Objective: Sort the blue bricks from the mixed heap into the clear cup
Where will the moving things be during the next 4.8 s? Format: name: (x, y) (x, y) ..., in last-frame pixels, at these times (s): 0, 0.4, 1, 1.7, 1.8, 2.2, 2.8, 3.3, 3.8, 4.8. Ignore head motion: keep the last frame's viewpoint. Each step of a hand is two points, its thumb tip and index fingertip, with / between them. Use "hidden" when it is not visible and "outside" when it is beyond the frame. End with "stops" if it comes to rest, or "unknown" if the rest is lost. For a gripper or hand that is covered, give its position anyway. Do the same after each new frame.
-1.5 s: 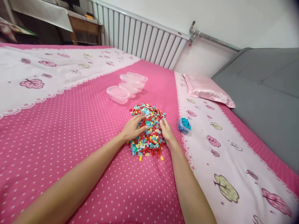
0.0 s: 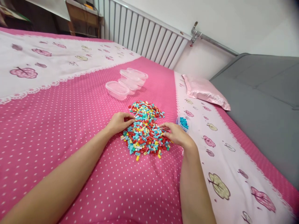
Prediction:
right hand: (164, 134)/(159, 128) (167, 126)/(161, 122) (164, 132)/(160, 130) (163, 128)/(160, 125) (162, 127)/(159, 123) (165, 120)/(167, 115) (152, 128)/(148, 125) (153, 128)/(151, 124) (153, 127)/(152, 125) (162, 115)/(163, 115)

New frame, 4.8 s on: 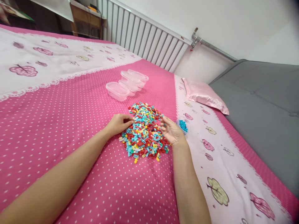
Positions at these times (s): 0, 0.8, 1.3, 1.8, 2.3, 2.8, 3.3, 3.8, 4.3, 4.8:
left hand: (135, 122)/(135, 122) (135, 120)/(133, 124) (144, 131)/(147, 120) (141, 129)/(142, 128) (144, 134)/(145, 127) (144, 133)/(145, 126) (143, 129)/(144, 127) (142, 129)/(144, 125) (146, 131)/(149, 125) (141, 121)/(139, 124)
right hand: (162, 117)/(163, 117) (166, 116)/(166, 115) (153, 120)/(151, 120) (150, 123)/(148, 121) (149, 124)/(147, 121) (148, 124)/(147, 121) (148, 124)/(147, 121) (149, 124)/(147, 121) (146, 123)/(143, 119) (156, 115)/(155, 115)

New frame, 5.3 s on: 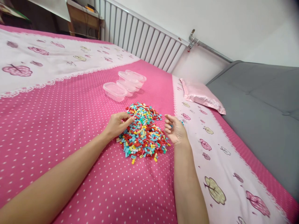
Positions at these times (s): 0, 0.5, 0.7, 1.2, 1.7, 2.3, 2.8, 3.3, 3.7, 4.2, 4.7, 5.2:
left hand: (135, 119)/(133, 123) (134, 118)/(131, 123) (134, 118)/(131, 123) (133, 118)/(131, 123) (133, 117)/(131, 123) (143, 106)/(139, 101) (156, 113)/(150, 114) (148, 134)/(151, 132) (138, 127)/(140, 123) (119, 111)/(121, 113) (112, 110)/(114, 111) (110, 111)/(112, 111)
right hand: (168, 116)/(166, 116) (156, 137)/(153, 135) (156, 137)/(152, 135) (155, 125)/(155, 123) (172, 118)/(170, 115) (169, 116)/(169, 118) (171, 114)/(171, 116) (173, 113)/(172, 115) (168, 113)/(168, 116) (160, 125)/(159, 125) (157, 128)/(156, 126) (158, 129)/(157, 127)

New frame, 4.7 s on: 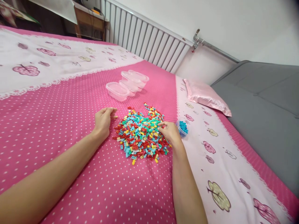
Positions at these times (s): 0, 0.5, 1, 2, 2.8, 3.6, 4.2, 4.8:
handful of blue bricks: hidden hidden (168, 117) (170, 123) (171, 124) (170, 124) (168, 123) (164, 124)
left hand: (114, 109)/(116, 110) (112, 110)/(113, 110) (112, 110)/(114, 110) (138, 131)/(142, 130) (140, 131)/(143, 130) (131, 120)/(136, 112) (133, 125)/(138, 123) (132, 124)/(134, 123)
right hand: (159, 129)/(157, 126) (160, 129)/(159, 127) (167, 117)/(169, 115) (173, 116)/(173, 115) (172, 117)/(173, 116) (171, 117)/(172, 116) (170, 117)/(170, 116) (165, 116)/(165, 116)

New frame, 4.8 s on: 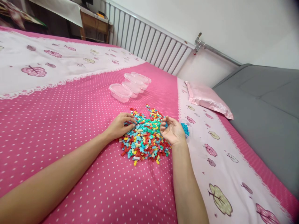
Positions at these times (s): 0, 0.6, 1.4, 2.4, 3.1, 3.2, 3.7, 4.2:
handful of blue bricks: (166, 125) (146, 129) (164, 124) hidden hidden hidden (149, 128) hidden
left hand: (135, 124)/(136, 124) (135, 120)/(138, 116) (144, 143)/(149, 127) (135, 132)/(139, 126) (140, 132)/(141, 125) (140, 131)/(140, 125) (137, 124)/(138, 124) (133, 118)/(134, 123)
right hand: (167, 118)/(167, 117) (149, 120)/(143, 117) (165, 117)/(164, 115) (151, 123)/(149, 122) (148, 126)/(146, 124) (149, 126)/(146, 123) (147, 128)/(145, 125) (147, 127)/(146, 127)

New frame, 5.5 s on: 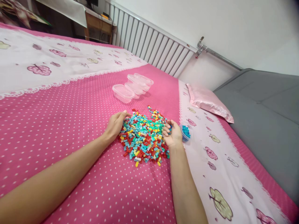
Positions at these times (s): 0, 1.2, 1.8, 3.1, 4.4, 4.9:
handful of blue bricks: (170, 130) (169, 131) (168, 131) (156, 132) (166, 131) (165, 131)
left hand: (126, 110)/(131, 116) (135, 115)/(136, 113) (137, 116)/(138, 116) (144, 120)/(146, 118) (147, 134)/(151, 124) (148, 134)/(149, 127)
right hand: (170, 121)/(170, 122) (166, 126)/(168, 124) (166, 125)/(166, 122) (154, 120)/(147, 121) (163, 120)/(163, 121) (162, 120)/(163, 122)

